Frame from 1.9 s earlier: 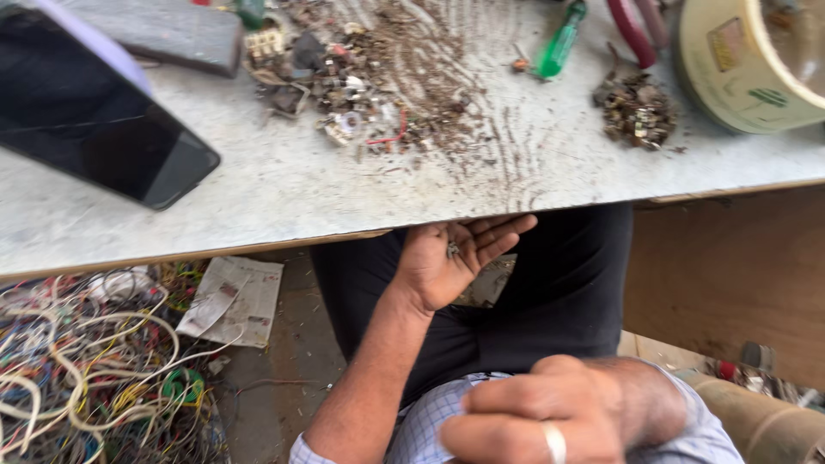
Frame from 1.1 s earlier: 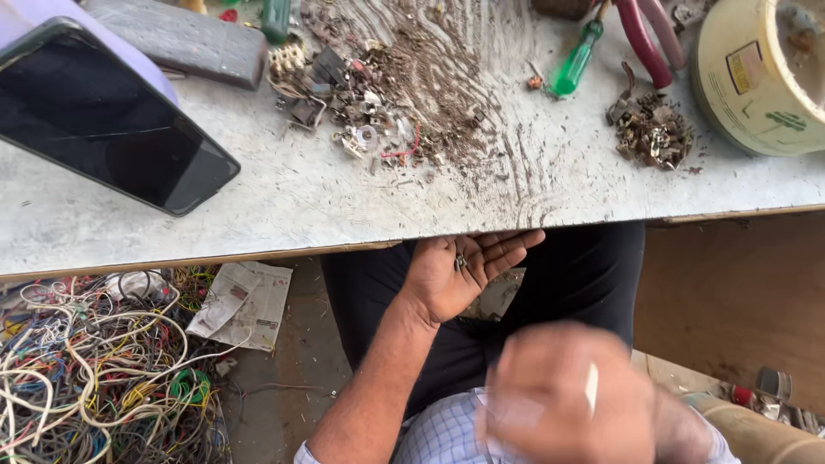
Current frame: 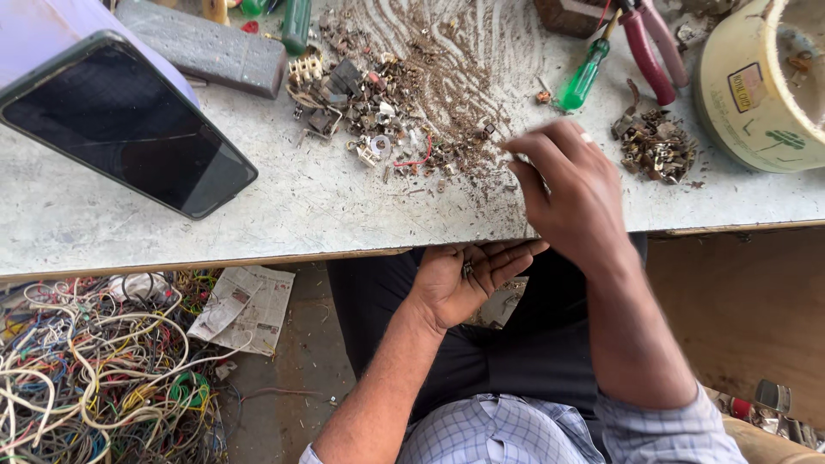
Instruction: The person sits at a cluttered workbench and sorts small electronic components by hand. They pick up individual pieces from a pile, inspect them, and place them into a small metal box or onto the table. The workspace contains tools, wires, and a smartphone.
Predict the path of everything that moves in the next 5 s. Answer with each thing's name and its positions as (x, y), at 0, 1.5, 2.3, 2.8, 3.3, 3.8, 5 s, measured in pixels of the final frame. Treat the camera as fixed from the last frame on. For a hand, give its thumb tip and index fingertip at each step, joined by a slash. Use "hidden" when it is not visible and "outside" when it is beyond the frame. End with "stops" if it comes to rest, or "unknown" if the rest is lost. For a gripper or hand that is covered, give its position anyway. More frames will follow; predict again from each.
left hand: (467, 213)/(515, 221) (472, 212)/(519, 219) (468, 213)/(518, 223) (470, 212)/(520, 221) (464, 212)/(515, 221) (456, 216)/(486, 218) (442, 220)/(455, 238)
right hand: (512, 164)/(508, 151) (527, 135)/(518, 128) (461, 158)/(464, 147) (502, 163)/(504, 157) (496, 183)/(502, 174) (497, 281)/(487, 263) (503, 154)/(509, 148)

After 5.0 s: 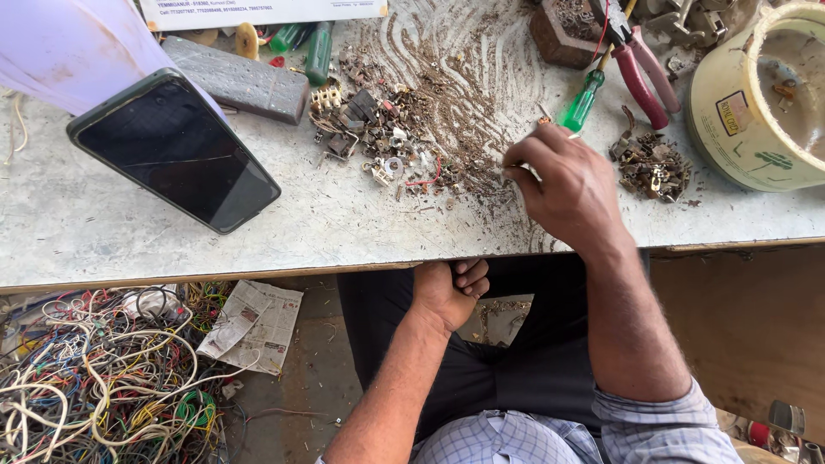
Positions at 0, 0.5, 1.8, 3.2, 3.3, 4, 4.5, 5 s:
left hand: (447, 232)/(460, 250) (446, 229)/(463, 250) (475, 233)/(516, 239) (485, 243)/(516, 255) (492, 261)/(526, 256) (475, 238)/(514, 255) (462, 262)/(458, 293) (498, 276)/(486, 327)
right hand: (505, 169)/(510, 164) (542, 191)/(544, 182) (541, 242)/(539, 234) outside outside outside (584, 325)/(568, 320) (431, 377)/(437, 385)

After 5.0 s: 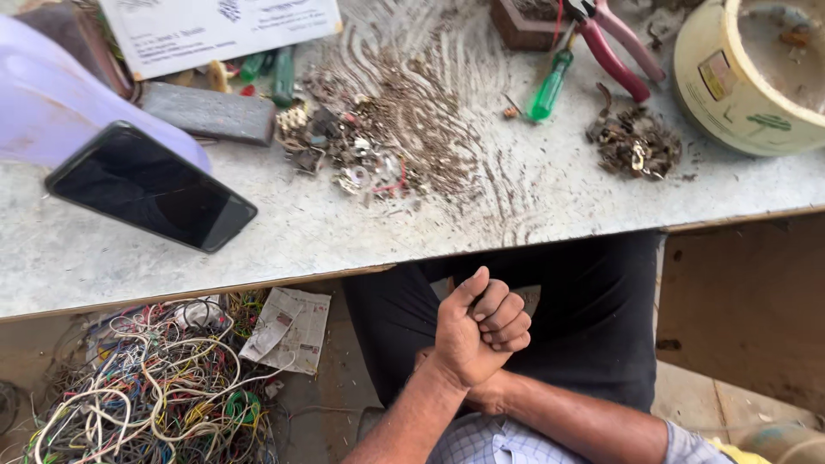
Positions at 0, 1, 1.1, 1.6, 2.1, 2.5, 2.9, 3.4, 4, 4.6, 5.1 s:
left hand: (479, 266)/(472, 317) (454, 259)/(440, 298) (445, 261)/(434, 295) (428, 255)/(420, 280) (412, 232)/(415, 266) (410, 233)/(416, 265) (422, 230)/(471, 228) (424, 227)/(461, 228) (423, 222)/(475, 230) (421, 221)/(475, 226) (426, 224)/(467, 223)
right hand: (435, 368)/(440, 375) (471, 394)/(477, 377) (485, 353)/(480, 340) (463, 161)/(457, 156) (447, 161)/(453, 156) (451, 159)/(460, 154) (461, 213)/(456, 202) (445, 247)/(435, 230) (440, 182)/(440, 176) (449, 173)/(441, 167) (424, 205)/(418, 194)

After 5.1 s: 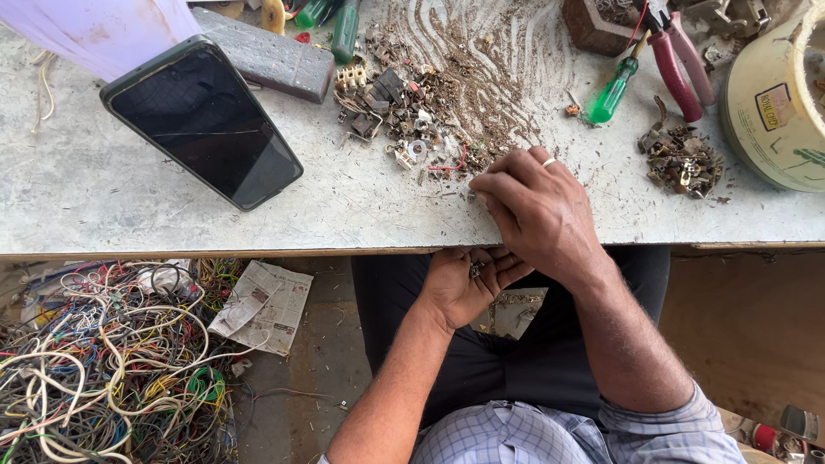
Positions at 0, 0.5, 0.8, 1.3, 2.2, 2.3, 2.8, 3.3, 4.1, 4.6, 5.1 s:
small silver metal terminal: hidden hidden (476, 199) (486, 220) (504, 256) (499, 260) hidden hidden hidden hidden hidden
left hand: (465, 219)/(508, 223) (462, 219)/(503, 221) (461, 220)/(500, 221) (464, 223)/(500, 223) (467, 223)/(500, 230) (466, 221)/(499, 227) (459, 215)/(515, 223) (454, 208)/(518, 215) (451, 219)/(488, 218) (461, 213)/(515, 219) (457, 210)/(515, 223)
right hand: (482, 198)/(478, 186) (475, 214)/(480, 199) (492, 213)/(491, 194) (492, 202)/(484, 193) (513, 266)/(510, 254) (513, 269)/(508, 258) (551, 219)/(544, 214) (540, 182)/(540, 174) (508, 261)/(512, 254) (510, 159)/(510, 149) (541, 162)/(545, 160)

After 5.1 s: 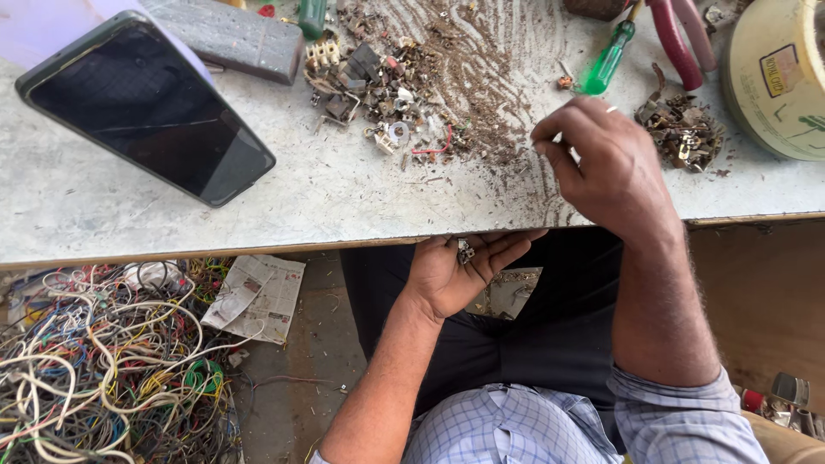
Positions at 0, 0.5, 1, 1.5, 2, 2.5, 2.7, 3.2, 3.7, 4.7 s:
right hand: (539, 142)/(544, 139) (526, 112)/(507, 104) (533, 144)/(475, 127) (524, 175)/(499, 152) (546, 163)/(539, 152) (483, 166)/(483, 159) (521, 160)/(507, 154) (517, 154)/(497, 153) (504, 172)/(502, 160) (585, 189)/(572, 185)

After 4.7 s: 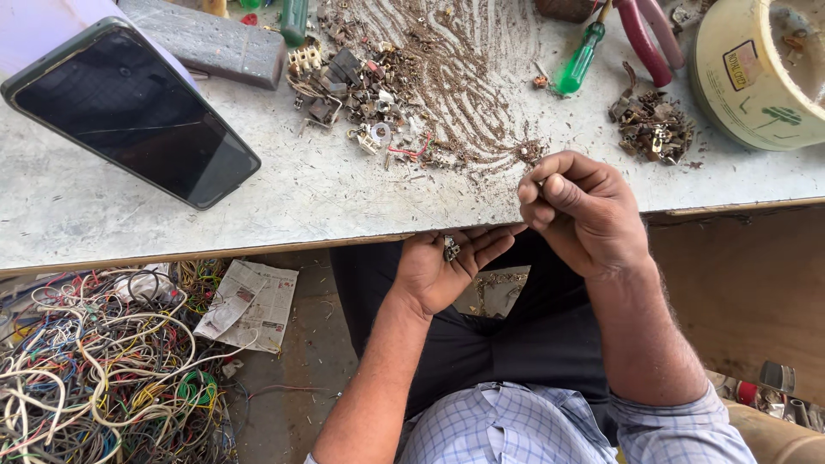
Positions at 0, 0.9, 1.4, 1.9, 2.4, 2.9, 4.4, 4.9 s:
tiny dark metal piece: hidden hidden (469, 163) (531, 169) hidden hidden hidden hidden
small metal contact clip: hidden hidden hidden hidden hidden hidden (468, 165) (660, 115)
left hand: (440, 198)/(492, 198) (432, 197)/(480, 199) (437, 197)/(482, 201) (441, 197)/(495, 209) (434, 201)/(472, 201) (435, 196)/(487, 197) (433, 196)/(489, 199) (444, 202)/(495, 207)
right hand: (556, 180)/(544, 176) (483, 164)/(480, 155) (474, 163)/(474, 156) (538, 172)/(540, 159) (493, 234)/(491, 212) (454, 155)/(456, 145) (466, 170)/(470, 156) (660, 127)/(672, 114)

